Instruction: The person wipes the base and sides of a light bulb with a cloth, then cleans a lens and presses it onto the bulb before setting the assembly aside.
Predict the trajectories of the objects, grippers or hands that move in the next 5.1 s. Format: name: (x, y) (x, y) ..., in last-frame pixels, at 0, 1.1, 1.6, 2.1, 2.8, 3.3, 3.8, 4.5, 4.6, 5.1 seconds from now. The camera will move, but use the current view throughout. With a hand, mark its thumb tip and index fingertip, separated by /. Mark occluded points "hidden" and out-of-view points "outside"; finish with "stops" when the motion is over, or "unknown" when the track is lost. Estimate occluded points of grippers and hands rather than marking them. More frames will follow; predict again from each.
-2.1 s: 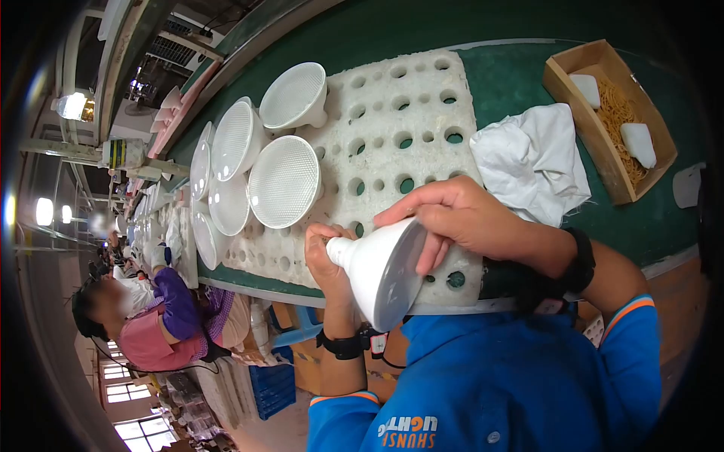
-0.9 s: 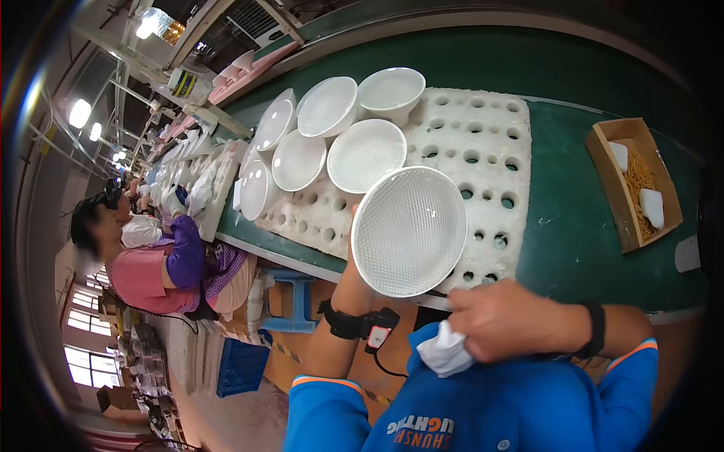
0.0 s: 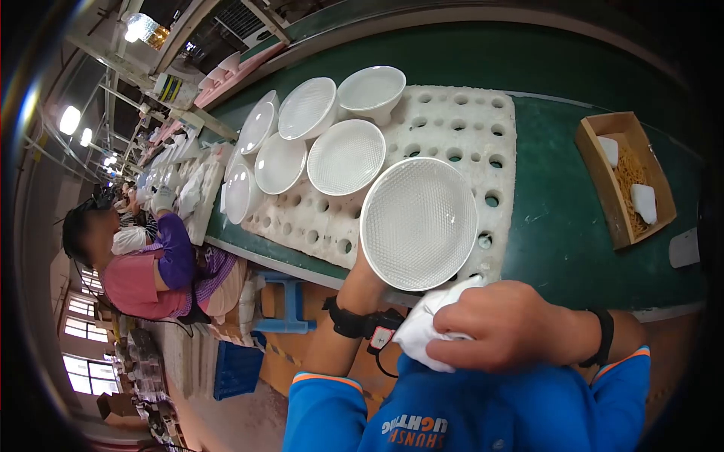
white reflector light bulb: (419, 224) (451, 224) (447, 232) (446, 231) (429, 231) (443, 219) (445, 218) (443, 225) (444, 224) (443, 237)
white cloth: (436, 328) (571, 174) (571, 174) (548, 185) (508, 174) (556, 173) stops
left hand: (387, 198)/(418, 188) (432, 199)/(428, 201) (396, 192)/(412, 204) (383, 200)/(396, 204) (379, 199)/(389, 206) (378, 202)/(387, 206) (379, 203)/(389, 208) (379, 203)/(391, 210) (378, 203)/(391, 208) (377, 221)/(386, 214)
right hand: (451, 352)/(437, 348) (498, 189)/(477, 158) (478, 185)/(474, 182) (564, 190)/(552, 172) (522, 169)/(509, 162) (476, 247)/(454, 164) (477, 241)/(454, 177) (483, 181)/(452, 183) (483, 186)/(451, 180) (489, 258)/(460, 188)

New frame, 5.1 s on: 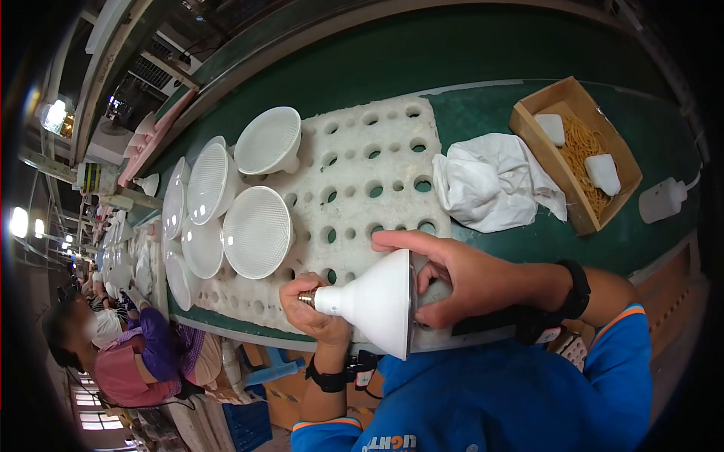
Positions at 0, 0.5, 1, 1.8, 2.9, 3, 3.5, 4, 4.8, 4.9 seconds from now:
white reflector light bulb: (373, 303) (376, 304) (373, 304) (373, 305) (371, 307) (371, 304) (362, 305) (347, 315) (336, 304) (359, 303)
white cloth: (493, 181) (493, 181) (493, 181) (493, 181) (493, 181) (493, 181) (493, 181) (466, 213) (472, 177) (411, 192)
left hand: (301, 304)/(312, 284) (300, 303)/(316, 285) (296, 298)/(316, 280) (296, 297)/(315, 280) (301, 303)/(313, 282) (302, 301)/(314, 282) (286, 278)/(312, 276) (304, 285)/(319, 274) (326, 297)/(343, 280) (330, 290)/(350, 272)
right hand: (426, 320)/(380, 243) (412, 280)/(373, 250) (416, 335)/(372, 244) (413, 316)/(375, 265) (414, 308)/(371, 261) (409, 280)/(368, 262) (426, 255)/(394, 242) (507, 173)/(485, 169) (486, 230)/(472, 188) (440, 274)/(414, 235)

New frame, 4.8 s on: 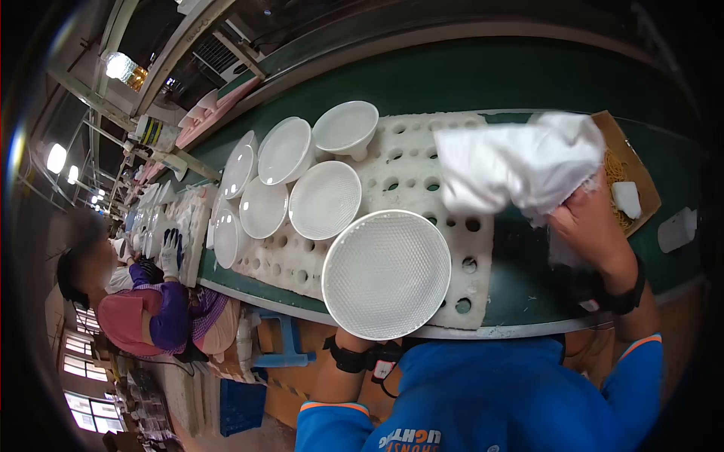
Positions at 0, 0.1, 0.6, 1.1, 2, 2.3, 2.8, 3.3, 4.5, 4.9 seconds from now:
white reflector light bulb: (387, 275) (408, 276) (397, 238) (406, 244) (397, 242) (417, 249) (430, 249) (437, 247) (442, 257) (440, 257)
white cloth: (520, 164) (479, 163) (493, 333) (528, 235) (558, 225) stops
left hand: (380, 265)/(397, 254) (385, 259)/(404, 248) (354, 230)/(380, 214) (363, 225)/(394, 213) (381, 216)/(403, 204) (398, 221)/(423, 206) (371, 222)/(390, 230) (382, 220)/(396, 232) (378, 240)/(390, 247) (376, 238)/(390, 246)
right hand: (528, 206)/(519, 172) (493, 231)/(478, 196) (529, 301)/(521, 300) (547, 239)/(535, 191) (524, 241)/(502, 205) (439, 288)/(440, 182) (453, 288)/(443, 188) (459, 288)/(455, 188) (479, 265)/(451, 206) (475, 281)/(445, 215)

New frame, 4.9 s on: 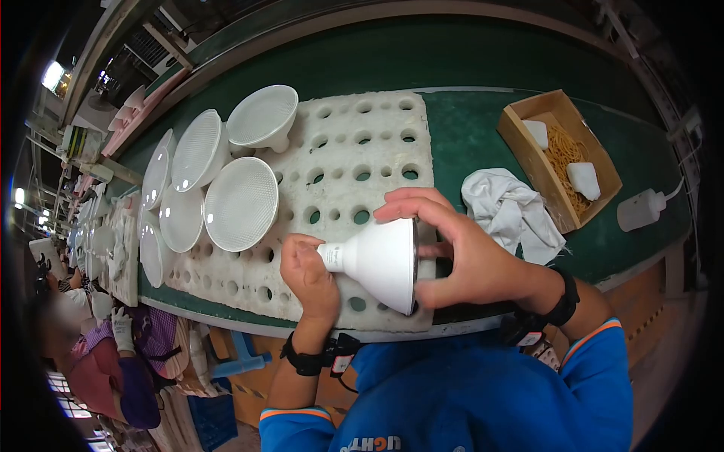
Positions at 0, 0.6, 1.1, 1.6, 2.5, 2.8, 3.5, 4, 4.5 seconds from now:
white reflector light bulb: (377, 262) (376, 263) (376, 263) (374, 264) (376, 267) (376, 265) (373, 267) (373, 271) (371, 278)
right hand: (420, 291)/(377, 215) (416, 291)/(379, 219) (417, 279)/(380, 219) (412, 301)/(375, 219) (424, 237)/(379, 223) (412, 289)/(381, 228) (415, 276)/(380, 246) (419, 278)/(384, 257) (419, 257)/(387, 240)

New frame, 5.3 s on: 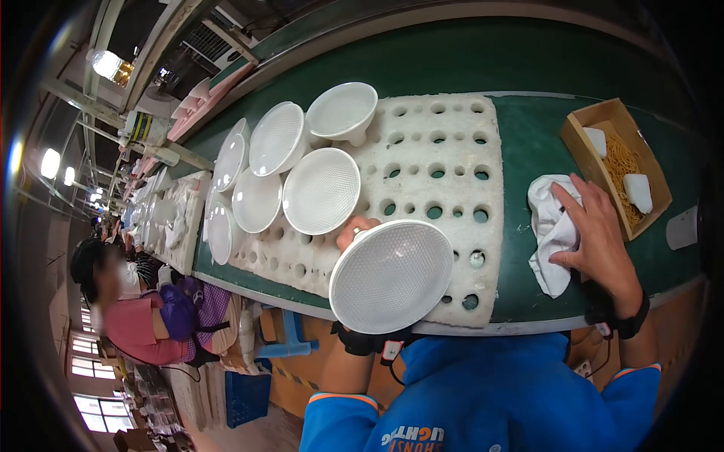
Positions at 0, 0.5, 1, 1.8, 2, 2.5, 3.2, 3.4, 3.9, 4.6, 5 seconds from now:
white reflector light bulb: (390, 275) (426, 276) (414, 229) (441, 217) (451, 221) (469, 226) (457, 234) (464, 236) (467, 249) (447, 231) (457, 236)
white cloth: (552, 229) (447, 308) (551, 274) (549, 234) (565, 224) stops
white sponge pad: (638, 192) (638, 192) (638, 192) (638, 192) (636, 186) (629, 193) (482, 253) (488, 222) (493, 228) (475, 211) (479, 209)
left hand: (379, 232)/(382, 236) (379, 224)/(401, 233) (317, 209)/(338, 212) (379, 201)/(377, 210) (394, 201)/(395, 203) (442, 212)/(431, 201) (421, 281)/(409, 274) (439, 285)/(429, 280) (433, 295)/(420, 289) (441, 290)/(427, 286) (457, 298)/(443, 295)
right hand: (569, 242)/(559, 189) (454, 324)/(442, 300) (552, 281)/(533, 266) (552, 254)/(544, 223) (648, 186)/(637, 156) (643, 197)/(636, 167) (503, 265)/(481, 248) (501, 232)/(484, 212) (509, 237)/(493, 213) (486, 233)/(470, 206) (493, 228)/(477, 199)

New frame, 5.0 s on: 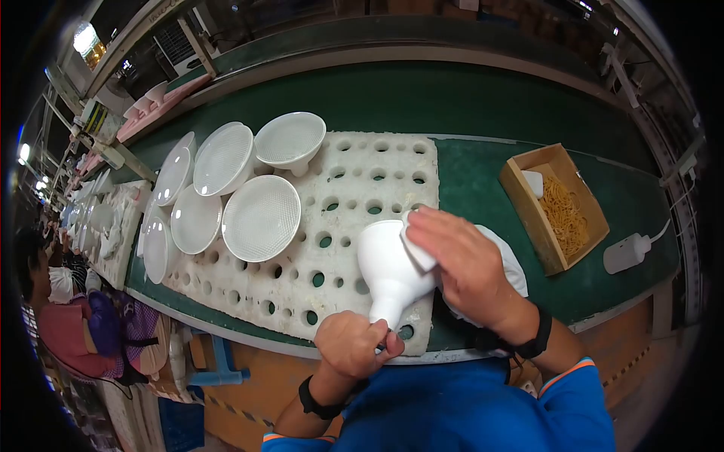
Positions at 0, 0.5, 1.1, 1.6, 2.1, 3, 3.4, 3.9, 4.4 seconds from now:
white reflector light bulb: (395, 269) (400, 275) (389, 268) (400, 277) (391, 264) (395, 277) (397, 274) (404, 285) (395, 281)
white sponge pad: (415, 244) (427, 263) (412, 250) (433, 272) (418, 259) (400, 314) (401, 305) (426, 248) (402, 310)
left hand: (395, 327)/(383, 324) (368, 322)/(347, 312) (391, 325)/(376, 320) (363, 321)/(345, 314) (386, 324)/(373, 321) (380, 337)/(371, 332) (383, 338)/(372, 333) (390, 343)/(371, 336) (395, 340)/(384, 337)
right hand: (430, 261)/(417, 234) (448, 275)/(428, 251) (428, 265)/(417, 236) (446, 284)/(430, 260) (433, 268)/(420, 239) (418, 329)/(400, 305) (419, 323)/(402, 303) (450, 263)/(427, 233) (422, 327)/(402, 312)

